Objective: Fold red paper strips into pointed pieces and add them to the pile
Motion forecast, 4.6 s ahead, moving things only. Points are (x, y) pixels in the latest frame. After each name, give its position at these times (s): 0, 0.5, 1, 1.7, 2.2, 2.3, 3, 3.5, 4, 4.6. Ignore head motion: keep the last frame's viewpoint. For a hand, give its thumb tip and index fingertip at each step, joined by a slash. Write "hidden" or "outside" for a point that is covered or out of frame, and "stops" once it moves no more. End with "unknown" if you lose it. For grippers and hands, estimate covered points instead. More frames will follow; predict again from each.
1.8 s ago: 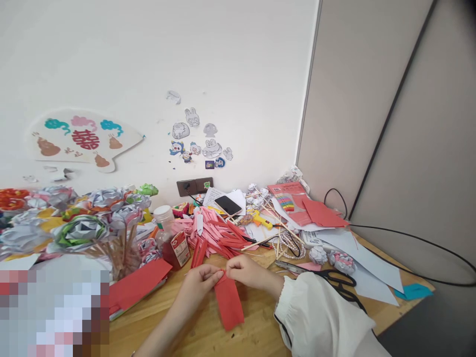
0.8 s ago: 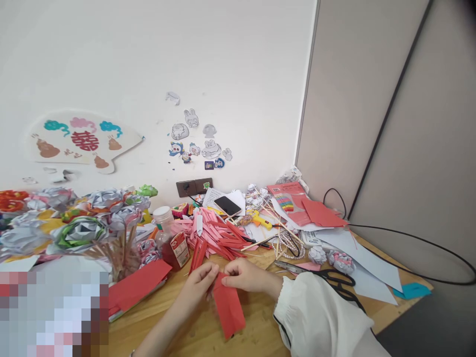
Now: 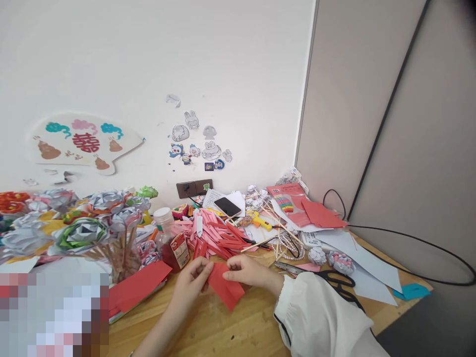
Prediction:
red paper strip with folded corners: (226, 286) (229, 270) (219, 277) (220, 279) (221, 276) (221, 276) (218, 280) stops
left hand: (215, 264)/(212, 274) (228, 285)/(225, 295) (219, 266)/(217, 278) (219, 268)/(222, 271) stops
right hand: (224, 279)/(229, 280) (229, 259)/(230, 254) (231, 252)/(224, 263) (229, 255)/(227, 266) (228, 256)/(226, 267) (227, 258)/(224, 267) (221, 272)/(225, 270) (226, 265)/(223, 264) (225, 265)/(224, 270) (224, 267)/(226, 271)

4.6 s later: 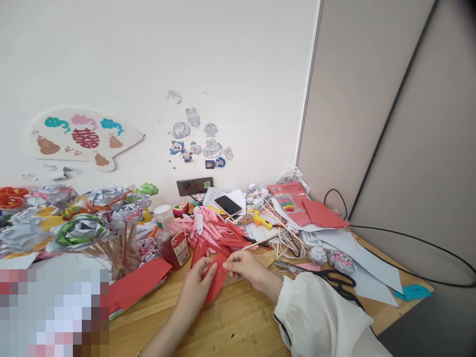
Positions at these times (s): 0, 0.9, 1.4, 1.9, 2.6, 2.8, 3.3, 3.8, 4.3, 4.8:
red paper strip with folded corners: (218, 278) (218, 284) (217, 284) (217, 284) (221, 292) (221, 293) (222, 290) (224, 292) (229, 285) (230, 287)
left hand: (219, 264)/(220, 267) (224, 269)/(219, 280) (221, 264)/(224, 272) (221, 266)/(221, 272) (220, 263)/(224, 273) (221, 264)/(224, 277) (221, 266)/(228, 275) (223, 268)/(229, 274) (222, 268)/(222, 269) (221, 266)/(226, 274)
right hand: (224, 265)/(226, 269) (224, 263)/(226, 267) (221, 264)/(226, 274) (222, 265)/(228, 275) (227, 271)/(235, 276) (228, 271)/(236, 276) (224, 269)/(235, 277) (223, 271)/(231, 277) stops

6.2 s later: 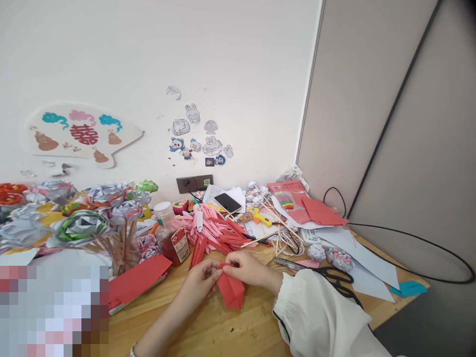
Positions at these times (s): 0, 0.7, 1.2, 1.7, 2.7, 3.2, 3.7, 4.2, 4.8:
red paper strip with folded corners: (231, 288) (218, 258) (221, 258) (218, 260) (223, 267) (224, 273) (224, 278) (225, 272) (225, 272)
left hand: (225, 269)/(225, 274) (205, 252)/(204, 260) (212, 258)/(211, 254) (209, 255)/(211, 257) (219, 261)/(216, 263) (222, 263)/(218, 271) (223, 268)/(225, 276) (219, 265)/(217, 275) (222, 275)/(216, 291)
right hand: (225, 269)/(229, 273) (227, 257)/(226, 255) (230, 252)/(228, 247) (230, 252)/(226, 252) (227, 260)/(227, 261) (225, 265)/(226, 269) (220, 271)/(223, 272) (231, 262)/(233, 266) (233, 256)/(233, 261)

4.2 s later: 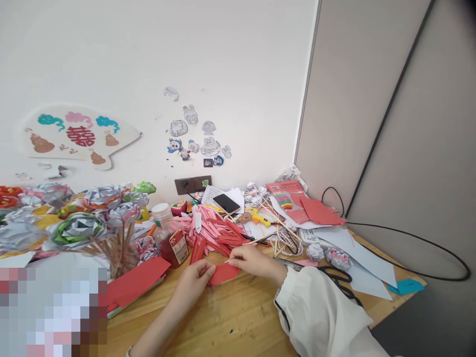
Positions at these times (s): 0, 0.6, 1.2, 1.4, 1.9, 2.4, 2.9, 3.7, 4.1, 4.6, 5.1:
red paper strip with folded corners: (224, 273) (224, 273) (219, 295) (217, 272) (218, 255) (217, 256) (219, 261) (220, 268) (222, 268) (219, 266) (218, 264)
left hand: (218, 266)/(216, 277) (221, 276)/(216, 293) (228, 280)/(223, 291) (221, 266)/(218, 268) (209, 255)/(206, 259) (207, 258)/(210, 252) (214, 258)/(213, 262) (220, 263)/(218, 271) (218, 263)/(216, 271) (218, 262)/(217, 267) (215, 265)/(216, 264)
right hand: (230, 263)/(232, 267) (232, 257)/(232, 262) (222, 267)/(218, 265) (222, 265)/(221, 259) (225, 260)/(225, 257) (229, 253)/(225, 251) (228, 256)/(224, 254) (222, 265)/(223, 267) (225, 263)/(226, 266) (224, 264)/(221, 265) (227, 265)/(222, 262)

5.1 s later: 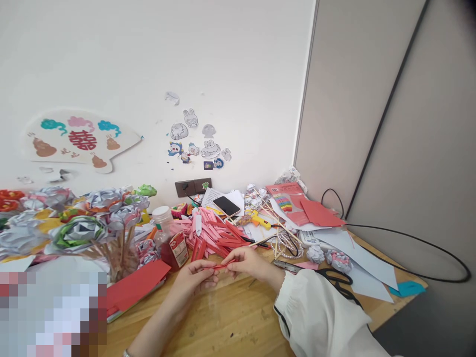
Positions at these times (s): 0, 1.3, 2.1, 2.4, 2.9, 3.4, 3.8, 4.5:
red paper strip with folded corners: (219, 267) (216, 260) (213, 259) (235, 246) hidden hidden hidden hidden
red paper strip: hidden hidden hidden hidden hidden (136, 284) (171, 268) (217, 283)
left hand: (216, 268)/(216, 266) (207, 259)/(209, 265) (197, 253)/(198, 255) (173, 262)/(163, 270) (169, 273)/(160, 279) (155, 267)/(157, 275) (163, 251)/(162, 254) (218, 265)/(217, 261)
right hand: (228, 268)/(222, 265) (225, 265)/(230, 274) (228, 260)/(229, 268) (241, 245)/(249, 249) (241, 248)/(245, 254) (240, 249)/(245, 254) (240, 249)/(244, 254) (220, 269)/(224, 278)

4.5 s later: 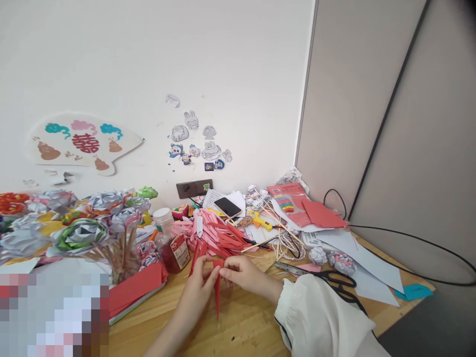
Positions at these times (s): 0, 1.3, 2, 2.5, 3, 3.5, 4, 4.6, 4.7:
red paper strip: (218, 286) (223, 287) (228, 258) (228, 268) (225, 276) (222, 287) stops
red paper strip: (217, 294) (223, 297) (211, 314) stops
left hand: (219, 267)/(218, 263) (224, 271)/(228, 274) (221, 282)/(212, 295) (212, 265)/(216, 262) (230, 277)/(232, 263) (229, 275)/(234, 268) (227, 271)/(234, 273) (228, 271)/(229, 281) (228, 270)/(228, 281)
right hand: (221, 271)/(225, 281) (224, 269)/(225, 279) (239, 243)/(242, 255) (233, 253)/(240, 260) (223, 267)/(225, 274) (222, 267)/(224, 256) (222, 266)/(226, 265) (223, 263)/(226, 267) unknown

